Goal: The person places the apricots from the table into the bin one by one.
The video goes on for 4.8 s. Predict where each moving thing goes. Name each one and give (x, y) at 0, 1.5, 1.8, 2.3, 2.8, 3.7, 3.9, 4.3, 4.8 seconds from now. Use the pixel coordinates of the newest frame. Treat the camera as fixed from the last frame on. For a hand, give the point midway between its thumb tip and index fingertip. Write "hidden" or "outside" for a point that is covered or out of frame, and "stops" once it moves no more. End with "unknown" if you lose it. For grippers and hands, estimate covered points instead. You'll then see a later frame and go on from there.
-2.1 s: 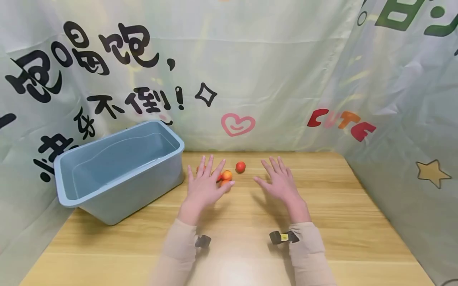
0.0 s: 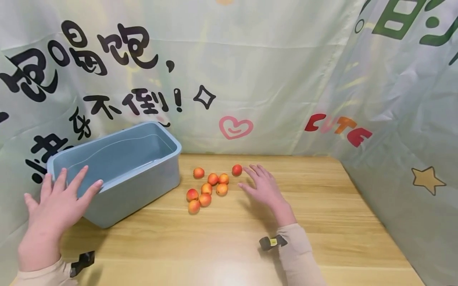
red apricot: (237, 170) (236, 171) (237, 171) (237, 172) (234, 167) (221, 153) (218, 153) (210, 150) (191, 144)
right hand: (245, 176) (239, 171) (238, 172) (238, 173) (236, 168) (222, 156) (220, 154) (212, 151) (190, 145)

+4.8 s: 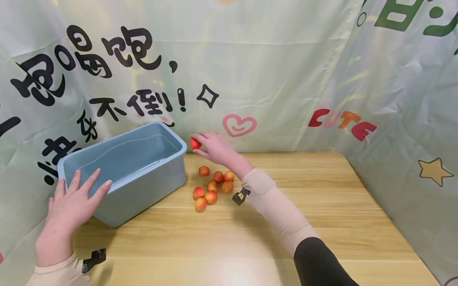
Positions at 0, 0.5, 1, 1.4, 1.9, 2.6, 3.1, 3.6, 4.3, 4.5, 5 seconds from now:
red apricot: (195, 143) (172, 144) hidden hidden hidden hidden hidden hidden hidden hidden hidden
orange apricot: (228, 187) (228, 187) (228, 187) (228, 187) (228, 187) (228, 187) (228, 187) (227, 187) (224, 183) (219, 181) (208, 171)
right hand: (194, 144) (170, 145) (168, 148) (176, 149) (198, 152) (223, 170) (230, 181) (227, 189) (224, 185) (219, 181) (209, 171)

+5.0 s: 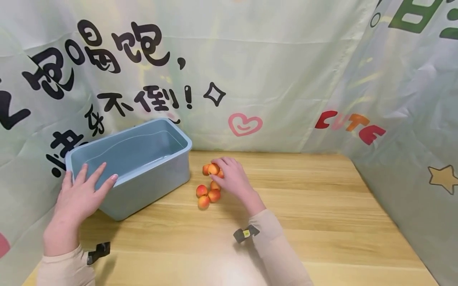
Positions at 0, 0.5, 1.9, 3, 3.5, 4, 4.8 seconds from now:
orange apricot: (213, 169) (198, 156) (173, 151) hidden hidden hidden hidden
right hand: (214, 170) (198, 157) (176, 145) (213, 161) (229, 167) (233, 177) (235, 174)

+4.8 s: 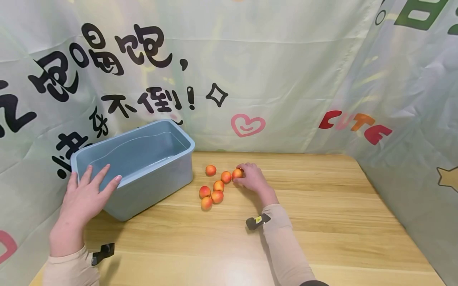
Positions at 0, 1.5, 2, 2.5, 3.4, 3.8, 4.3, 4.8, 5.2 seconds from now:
yellow-orange apricot: (238, 173) (212, 162) (202, 160) (191, 149) hidden hidden hidden hidden hidden
right hand: (238, 174) (214, 163) (203, 160) (192, 149) (184, 149) (200, 153) (216, 163) (226, 171) (227, 175)

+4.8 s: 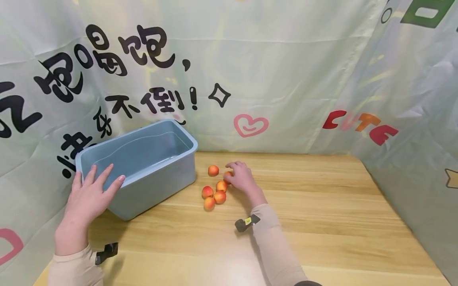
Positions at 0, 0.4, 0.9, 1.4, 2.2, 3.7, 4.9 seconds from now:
red-orange apricot: (228, 176) (228, 176) (230, 174) (227, 168) (214, 160) (180, 149) (166, 160)
right hand: (229, 171) (229, 176) (230, 175) (227, 169) (215, 160) (180, 148) (203, 153)

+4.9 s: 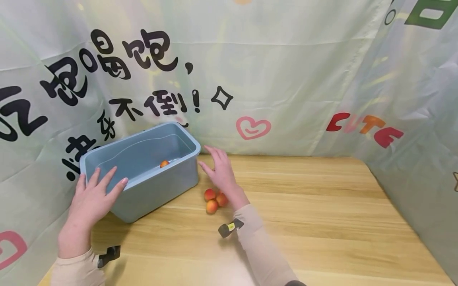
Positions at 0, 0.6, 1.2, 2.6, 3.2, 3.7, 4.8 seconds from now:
red-orange apricot: (215, 173) (215, 173) (216, 173) (219, 170) (216, 161) (214, 148) (188, 141)
right hand: (205, 155) (215, 163) (215, 172) (218, 171) (215, 160) (213, 148) (187, 140)

